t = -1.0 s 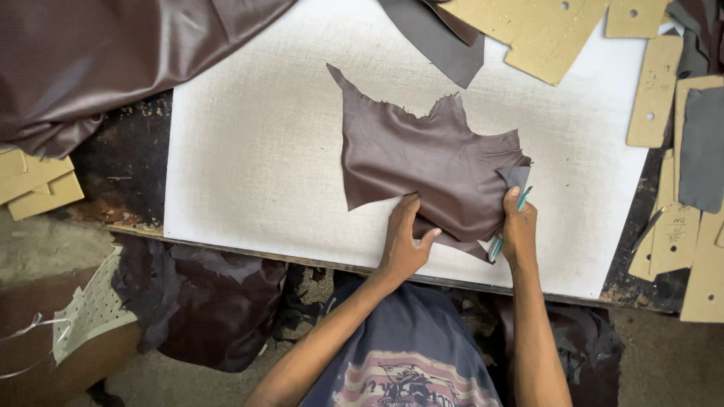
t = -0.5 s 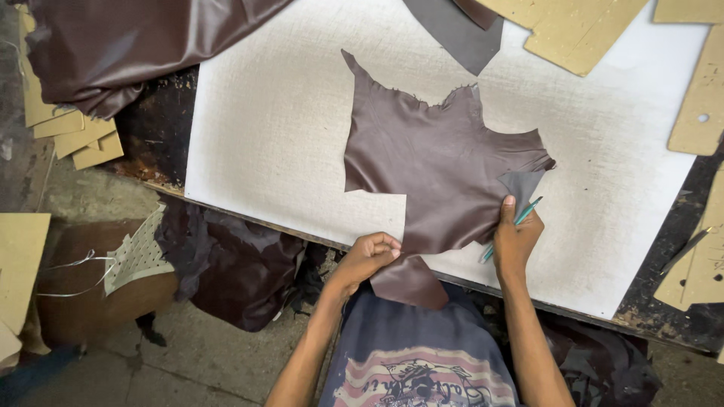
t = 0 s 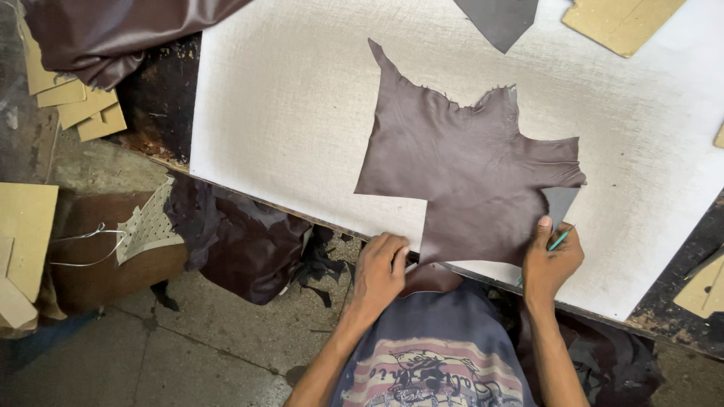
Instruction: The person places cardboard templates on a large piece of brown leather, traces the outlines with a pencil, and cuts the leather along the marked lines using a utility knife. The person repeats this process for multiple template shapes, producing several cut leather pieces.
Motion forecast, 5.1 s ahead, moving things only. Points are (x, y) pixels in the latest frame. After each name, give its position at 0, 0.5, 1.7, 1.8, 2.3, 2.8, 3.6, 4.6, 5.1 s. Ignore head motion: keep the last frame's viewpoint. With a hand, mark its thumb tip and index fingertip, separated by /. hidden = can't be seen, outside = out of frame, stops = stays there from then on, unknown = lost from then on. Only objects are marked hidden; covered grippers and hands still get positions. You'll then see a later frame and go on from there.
irregular brown leather piece: (466, 172) (464, 174) (458, 166) (465, 162) (459, 144) stops
teal pencil: (547, 251) (552, 249) (555, 241) (560, 239) (712, 301) outside outside outside outside
left hand: (406, 252)/(408, 243) (413, 118)/(407, 80) (390, 156)/(379, 119) (391, 167)/(378, 131) (377, 166)/(366, 137) (386, 170)/(373, 145) (385, 167)/(374, 144) (377, 167)/(371, 143) (367, 172)/(362, 152)
right hand: (541, 215)/(544, 239) (525, 226)/(538, 246) (543, 222)/(547, 242) (547, 218)/(550, 237) (721, 281)/(694, 272) outside outside outside outside

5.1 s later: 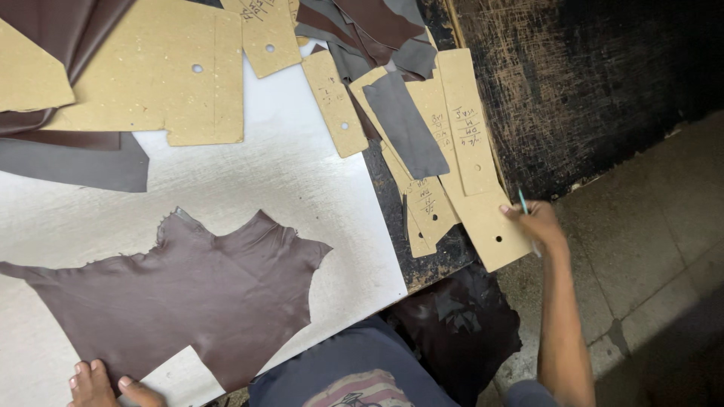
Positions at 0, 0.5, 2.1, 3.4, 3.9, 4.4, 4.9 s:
teal pencil: (525, 207) (522, 197) hidden (247, 280) (267, 297) (278, 300) (279, 293)
wide rectangular cardboard template: (477, 198) (472, 210) (363, 190) (170, 306) stops
left hand: (120, 384)/(99, 371) (123, 389)/(98, 376) (104, 398)/(82, 369) (86, 397)/(34, 377) (96, 396)/(85, 376) (100, 391)/(80, 367) (112, 383)/(83, 357)
right hand: (501, 209)/(510, 213) (508, 205)/(508, 207) (364, 214)/(367, 208) (221, 291)/(229, 274) (251, 308)/(253, 285) (259, 303)/(262, 291) (259, 296)/(265, 280)

